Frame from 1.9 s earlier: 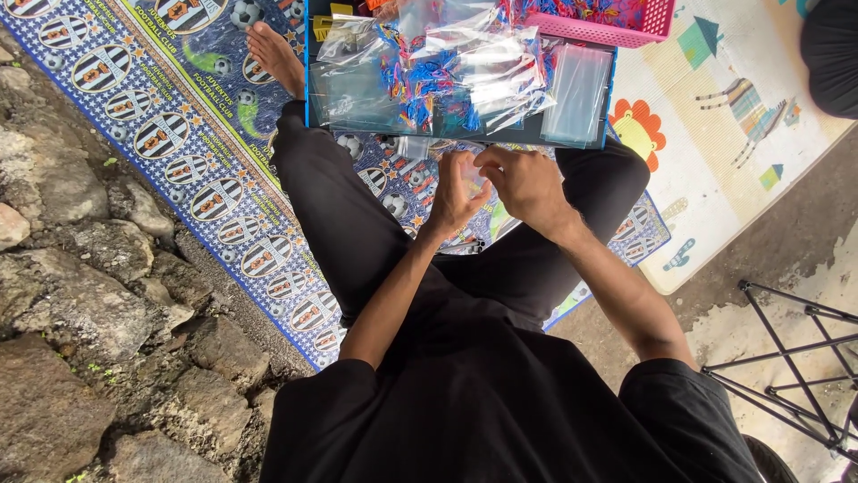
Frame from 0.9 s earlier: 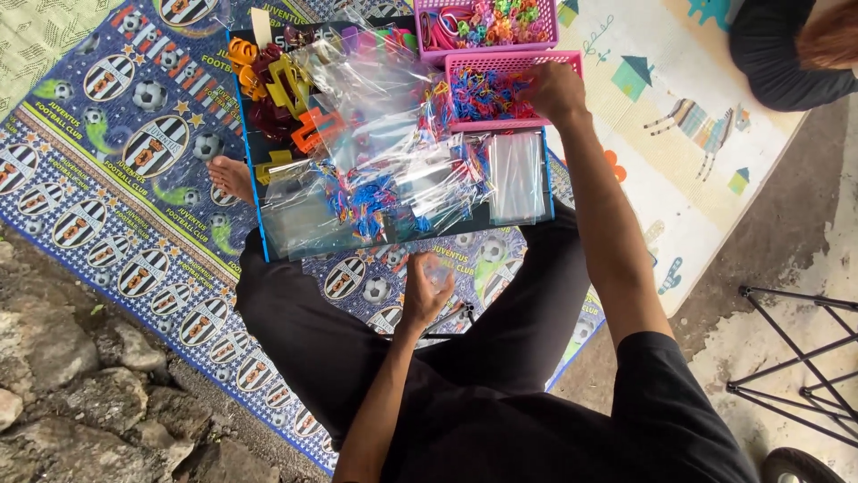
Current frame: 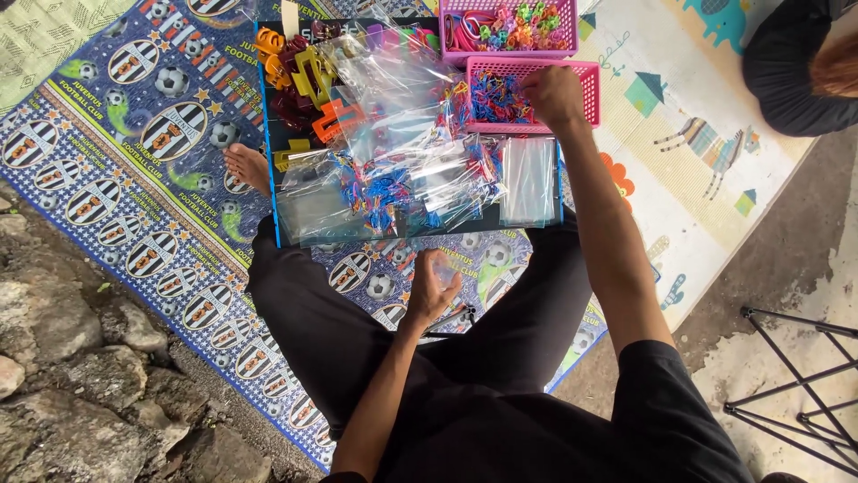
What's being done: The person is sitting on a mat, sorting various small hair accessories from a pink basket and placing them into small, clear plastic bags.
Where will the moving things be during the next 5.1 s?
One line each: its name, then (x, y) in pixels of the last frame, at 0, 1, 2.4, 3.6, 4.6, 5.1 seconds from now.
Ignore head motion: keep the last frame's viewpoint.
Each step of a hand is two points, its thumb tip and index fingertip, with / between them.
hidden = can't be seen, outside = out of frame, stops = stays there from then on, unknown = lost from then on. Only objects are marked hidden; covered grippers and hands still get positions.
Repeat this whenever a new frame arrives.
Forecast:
pink perforated basket: (528, 95) (528, 95) (528, 95) (528, 95) (528, 95) (552, 83)
left hand: (459, 275)/(445, 255) (457, 264)/(440, 244) (455, 264)/(436, 247) (458, 264)/(442, 247) (450, 267)/(434, 250) (443, 268)/(426, 253)
right hand: (526, 80)/(522, 87) (442, 264)/(441, 263) (449, 254)/(449, 252) (449, 262)/(446, 259) (534, 160)/(537, 134) (543, 106)/(548, 106)

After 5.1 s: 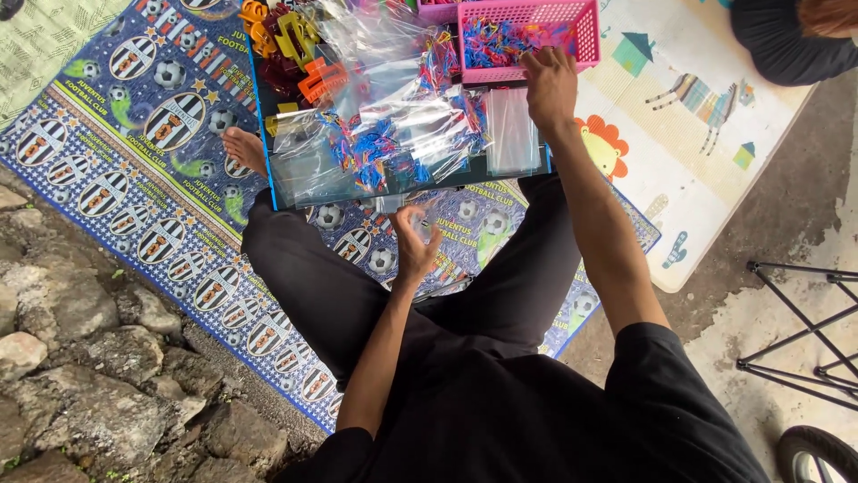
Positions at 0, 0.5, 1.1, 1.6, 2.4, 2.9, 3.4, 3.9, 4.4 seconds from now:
pink perforated basket: (528, 39) (518, 84) (545, 93) stops
small clear plastic bag: (424, 228) (428, 229) (421, 222) (428, 231) (436, 210) (450, 211) (436, 209) stops
left hand: (436, 226)/(419, 211) (440, 228)/(425, 211) (434, 221)/(411, 208) (459, 235)/(417, 219) (449, 237)/(439, 224) (444, 235)/(439, 227) (443, 232)/(435, 245) (446, 236)/(441, 241) (439, 236)/(432, 236)
right hand: (522, 63)/(526, 62) (513, 111)/(513, 109) (455, 237)/(451, 217) (435, 259)/(440, 252) (451, 235)/(452, 231) stops

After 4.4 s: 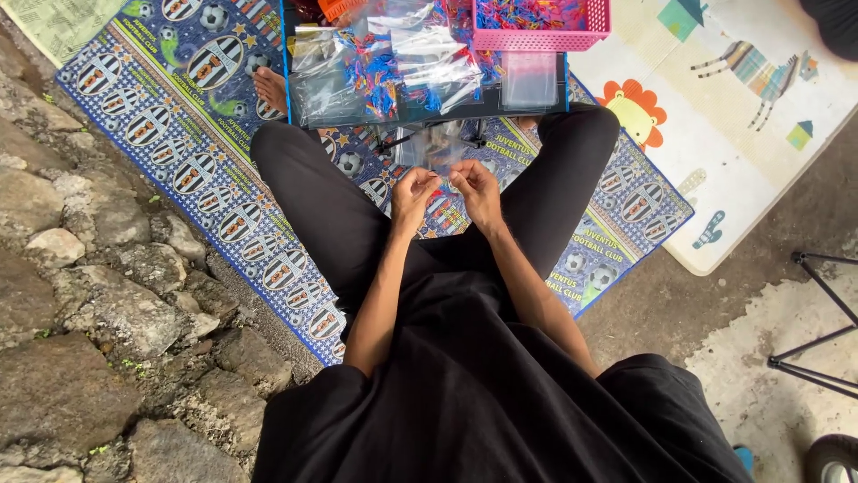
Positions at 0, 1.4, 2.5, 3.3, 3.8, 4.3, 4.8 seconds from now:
small clear plastic bag: (444, 150) (439, 153) (436, 152) (444, 155) (302, 85) (324, 80) (326, 77)
left hand: (441, 179)/(435, 180) (439, 172)/(435, 168) (447, 179)/(442, 178) (445, 177)/(443, 176) (328, 86)/(325, 80) (347, 80)/(350, 101) (338, 75)/(353, 109)

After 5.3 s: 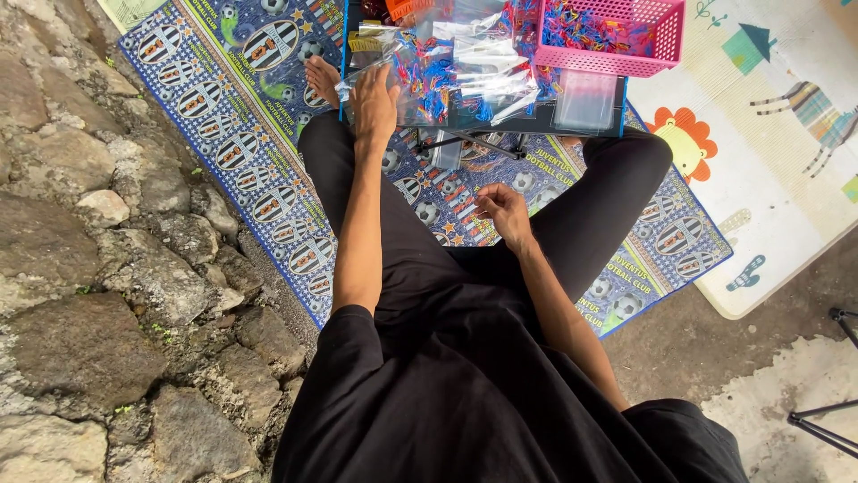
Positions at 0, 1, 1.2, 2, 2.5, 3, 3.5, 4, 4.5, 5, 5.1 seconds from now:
small clear plastic bag: hidden (574, 103) (574, 103) (573, 103) (535, 139) (465, 197) (482, 165) (487, 177) (485, 175) (479, 181) (479, 182)
left hand: (396, 89)/(389, 65) (453, 162)/(458, 159) (456, 166)/(461, 162) (456, 172)/(461, 168) (464, 173)/(466, 171) (470, 171)/(463, 172) (479, 183)/(475, 179) (477, 189)/(468, 187) (482, 196)/(470, 191) (479, 193)/(474, 186) (479, 193)/(472, 180)
right hand: (480, 198)/(478, 198) (549, 135)/(558, 128) (552, 126)/(552, 127) (544, 120)/(553, 130) (522, 155)/(525, 164) (473, 195)/(483, 177) (486, 174)/(498, 162) (498, 172)/(499, 158) (482, 180)/(486, 190) (478, 203)/(473, 187) (477, 200)/(478, 184)

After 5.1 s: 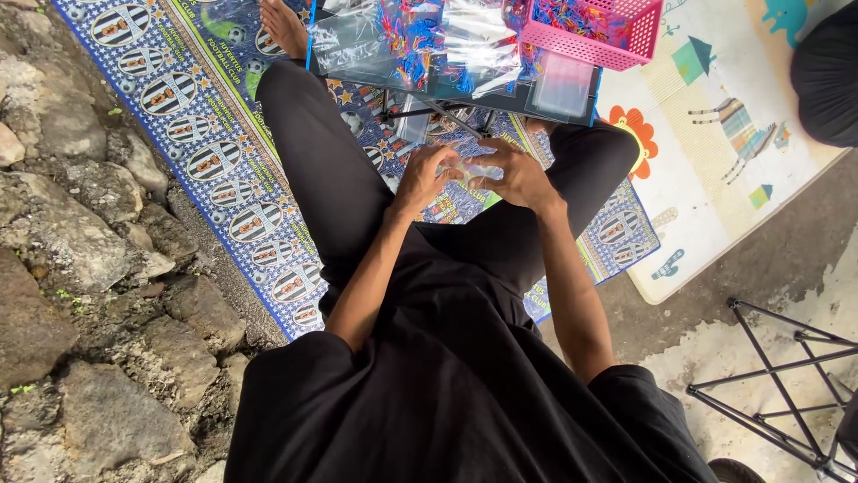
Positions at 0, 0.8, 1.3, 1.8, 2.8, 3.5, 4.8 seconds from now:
small colorful hair clips: hidden hidden hidden hidden hidden (575, 1) (463, 150)
left hand: (467, 174)/(460, 160) (464, 181)/(472, 140) (459, 185)/(476, 158) (467, 190)/(478, 163) (478, 172)/(469, 148) stops
right hand: (467, 182)/(468, 164) (474, 186)/(464, 161) (468, 181)/(476, 176) (469, 183)/(467, 179) outside outside (470, 154)/(468, 149)

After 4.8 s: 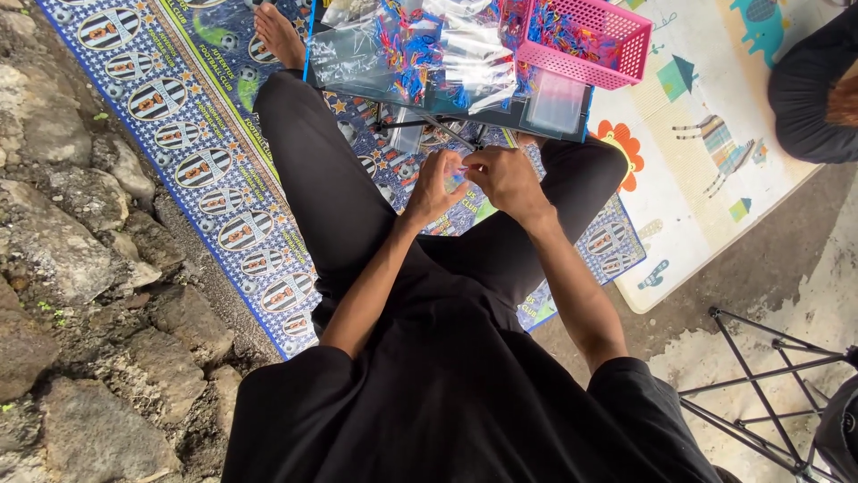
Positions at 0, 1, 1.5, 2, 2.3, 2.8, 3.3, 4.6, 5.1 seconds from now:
pink perforated basket: (583, 38) (586, 43) (600, 60) (570, 79) (569, 72) stops
small colorful hair clips: hidden hidden hidden hidden hidden (544, 67) (554, 75) (466, 167) hidden
right hand: (466, 173)/(464, 168) (563, 82)/(565, 57) (584, 90)/(578, 80) (541, 111)/(543, 102) (546, 77)/(548, 68) (544, 67)/(542, 65) (559, 68)/(555, 69) (470, 155)/(465, 154) (463, 160)/(460, 159)

